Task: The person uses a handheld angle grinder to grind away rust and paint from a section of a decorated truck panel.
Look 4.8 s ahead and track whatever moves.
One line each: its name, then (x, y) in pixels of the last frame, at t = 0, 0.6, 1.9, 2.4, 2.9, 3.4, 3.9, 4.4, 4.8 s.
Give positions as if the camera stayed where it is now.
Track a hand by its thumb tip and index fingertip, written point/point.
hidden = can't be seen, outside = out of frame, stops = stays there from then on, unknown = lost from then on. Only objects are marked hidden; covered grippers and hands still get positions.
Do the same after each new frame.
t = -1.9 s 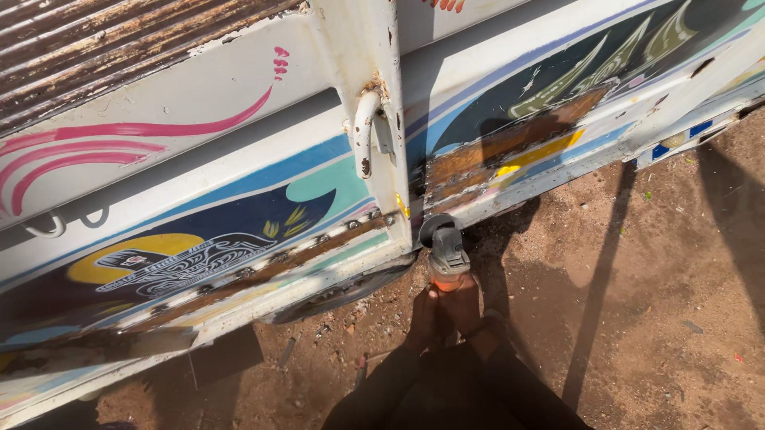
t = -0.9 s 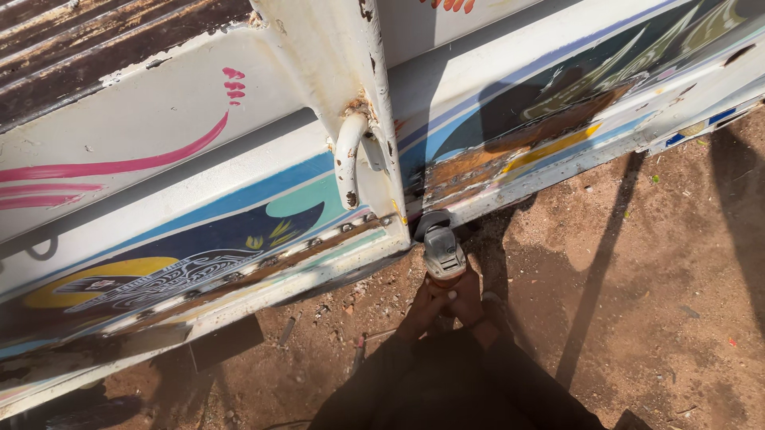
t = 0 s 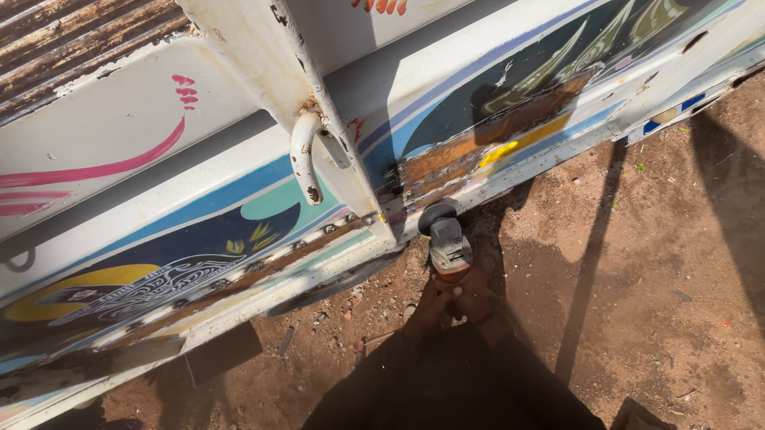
orange and grey angle grinder: (449, 252) (433, 253) (437, 250) (433, 249) (438, 249) (472, 258) (454, 251) (460, 245) (471, 244)
left hand: (458, 289)/(456, 267) (446, 285)/(441, 263) (450, 289)/(446, 268) (450, 286)/(442, 269) (453, 287)/(438, 269) (459, 319)/(446, 278) (457, 307)/(443, 277) (461, 303)/(446, 271) (486, 307)/(464, 269)
right hand: (434, 280)/(439, 267) (422, 281)/(434, 258) (422, 281)/(428, 266) (424, 277)/(425, 262) (431, 270)/(428, 255) (463, 268)/(460, 250) (443, 266)/(443, 253) (448, 262)/(446, 247) (462, 257)/(458, 248)

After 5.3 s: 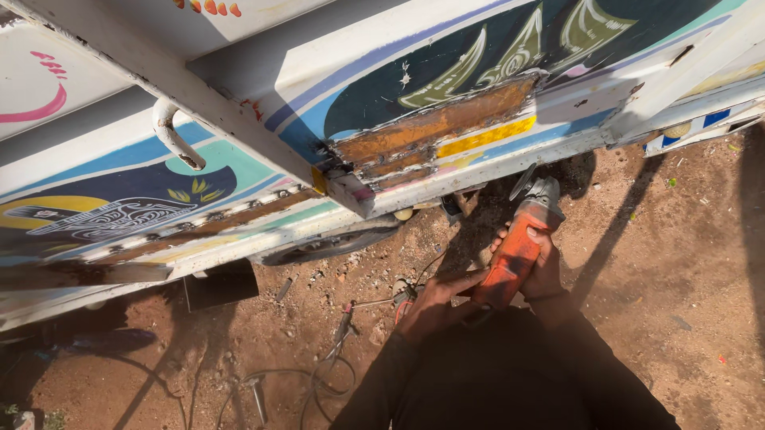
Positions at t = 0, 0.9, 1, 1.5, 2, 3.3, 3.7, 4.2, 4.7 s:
orange and grey angle grinder: (524, 239) (450, 255) (441, 260) (426, 240) (426, 237) (443, 234) (441, 235) (444, 232) (449, 235)
left hand: (479, 308)/(482, 270) (467, 305)/(462, 275) (455, 300)/(457, 274) (425, 282)/(454, 261) (435, 279)/(461, 252) (439, 280)/(472, 271) (435, 281)/(477, 280) (434, 275)/(466, 261) (440, 271)/(464, 259)
right hand: (531, 232)/(512, 222) (442, 282)/(434, 258) (428, 289)/(423, 266) (402, 268)/(411, 252) (393, 264)/(421, 239) (415, 254)/(434, 230) (410, 254)/(434, 228) (418, 250)/(442, 236) (421, 246)/(435, 233)

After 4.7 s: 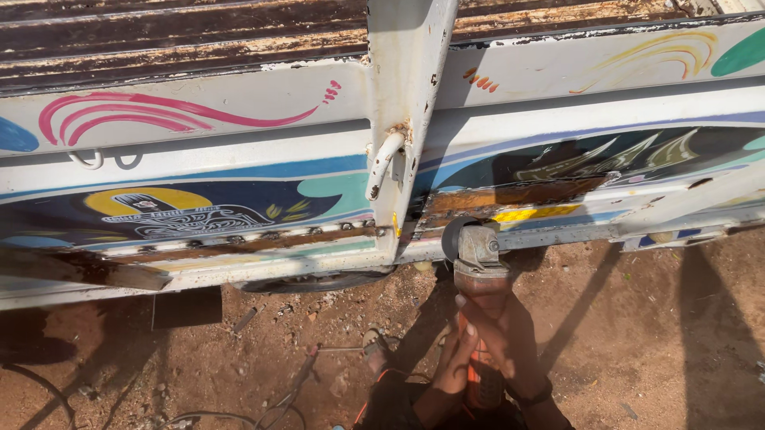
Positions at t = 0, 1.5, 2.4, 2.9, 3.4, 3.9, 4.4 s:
orange and grey angle grinder: (482, 294) (501, 293) (523, 281) (535, 274) (536, 275) (558, 315) (578, 339)
left hand: (467, 327)/(483, 318) (482, 322)/(496, 330) (495, 302)/(497, 292) (505, 296)/(516, 300) (505, 295)/(529, 308) (556, 390)/(542, 336) (560, 421)/(562, 363)
right hand: (462, 300)/(471, 290) (487, 295)/(487, 287) (517, 275)/(523, 271) (531, 274)/(525, 280) (530, 277)/(537, 270) (561, 297)/(535, 293) (590, 325)/(553, 319)

